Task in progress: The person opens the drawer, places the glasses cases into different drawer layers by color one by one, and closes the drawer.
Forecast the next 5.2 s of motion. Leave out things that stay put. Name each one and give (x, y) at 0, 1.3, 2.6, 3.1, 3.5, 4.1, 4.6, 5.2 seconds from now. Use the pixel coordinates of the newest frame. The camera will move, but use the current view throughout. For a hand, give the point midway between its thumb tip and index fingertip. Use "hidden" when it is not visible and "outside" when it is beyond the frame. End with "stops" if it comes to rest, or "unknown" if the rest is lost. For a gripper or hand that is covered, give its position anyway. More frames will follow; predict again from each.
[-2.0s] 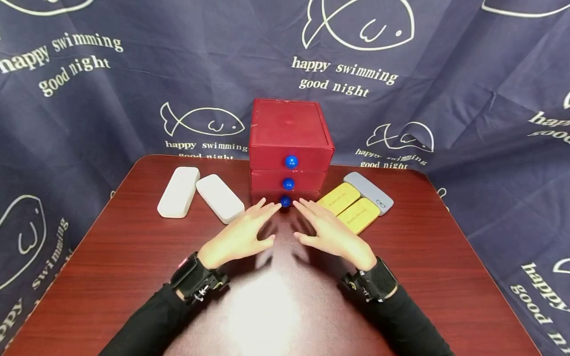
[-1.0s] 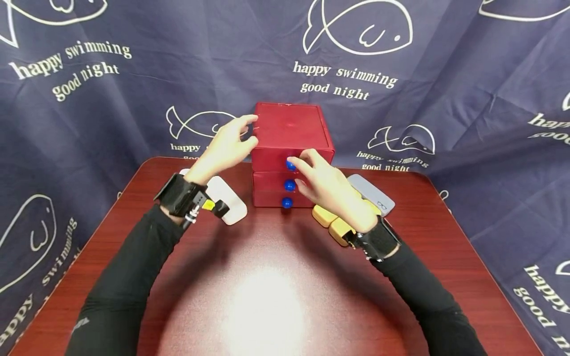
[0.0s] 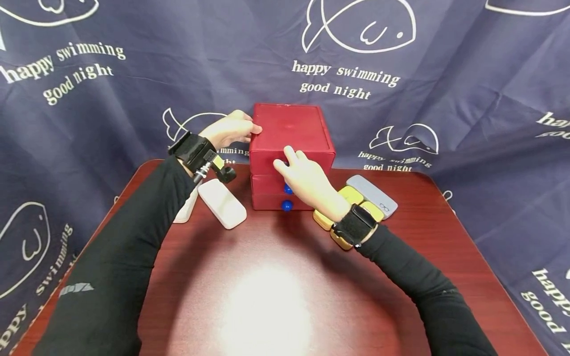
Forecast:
red drawer with blue knob: (289, 162) (293, 180) (295, 197) stops
right hand: (277, 169) (283, 196) (287, 229) (285, 223) (332, 174) (375, 166) (369, 188) (368, 190)

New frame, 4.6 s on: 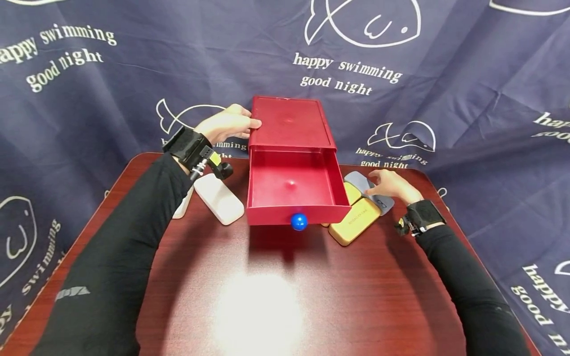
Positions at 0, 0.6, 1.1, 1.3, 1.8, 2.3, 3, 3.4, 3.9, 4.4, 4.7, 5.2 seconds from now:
gray glasses case: (370, 192) (369, 191) (369, 191) (369, 191) (368, 190) (371, 189) (382, 188) (390, 171) (392, 136) (386, 117) (351, 130) (315, 167)
right hand: (367, 185) (366, 187) (366, 186) (365, 189) (365, 188) (370, 188) (379, 185) (384, 165) (386, 132) (376, 113) (342, 127) (308, 169)

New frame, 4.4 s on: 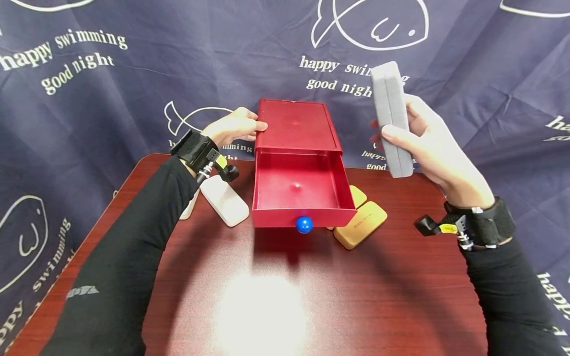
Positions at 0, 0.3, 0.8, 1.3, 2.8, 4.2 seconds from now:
gray glasses case: (393, 121) (359, 133) (326, 169) (313, 177) (297, 178) (297, 178)
right hand: (382, 116) (348, 130) (313, 171) (304, 179) (291, 179) (297, 184)

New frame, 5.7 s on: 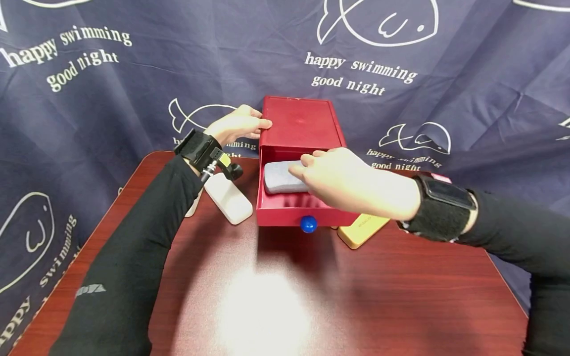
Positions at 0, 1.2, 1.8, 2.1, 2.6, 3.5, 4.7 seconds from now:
red drawer with blue knob: (305, 195) (305, 195) (306, 195) (307, 193) (306, 186) (303, 179) (302, 165)
right hand: (306, 181) (296, 226) (299, 228) (297, 226) (292, 211) (290, 198) (287, 176)

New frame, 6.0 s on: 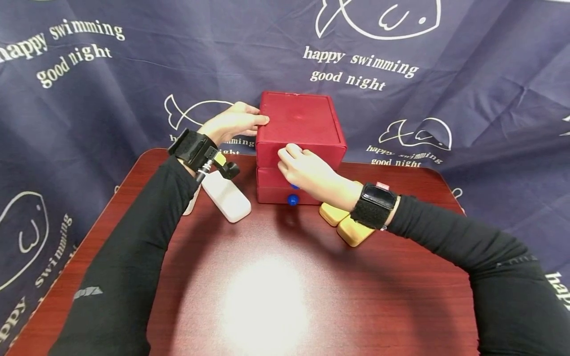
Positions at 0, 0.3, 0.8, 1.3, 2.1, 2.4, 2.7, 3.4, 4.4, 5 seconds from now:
red drawer with blue knob: (293, 179) (293, 179) (293, 179) (293, 179) (293, 179) (295, 180) (295, 179) (295, 180) (297, 186) (297, 193)
right hand: (285, 164) (285, 165) (284, 174) (284, 193) (285, 189) (285, 186) (286, 185) (284, 185) (285, 198) (284, 212)

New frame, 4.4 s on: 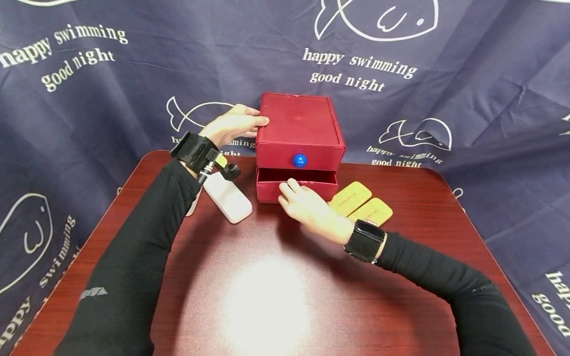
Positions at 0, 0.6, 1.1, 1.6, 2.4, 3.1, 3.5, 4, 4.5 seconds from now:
red drawer with blue knob: (297, 187) (297, 194) (297, 201) (298, 204) stops
right hand: (286, 199) (284, 212) (284, 228) (285, 237) (285, 241) (287, 244) (286, 246) (306, 221) (356, 196)

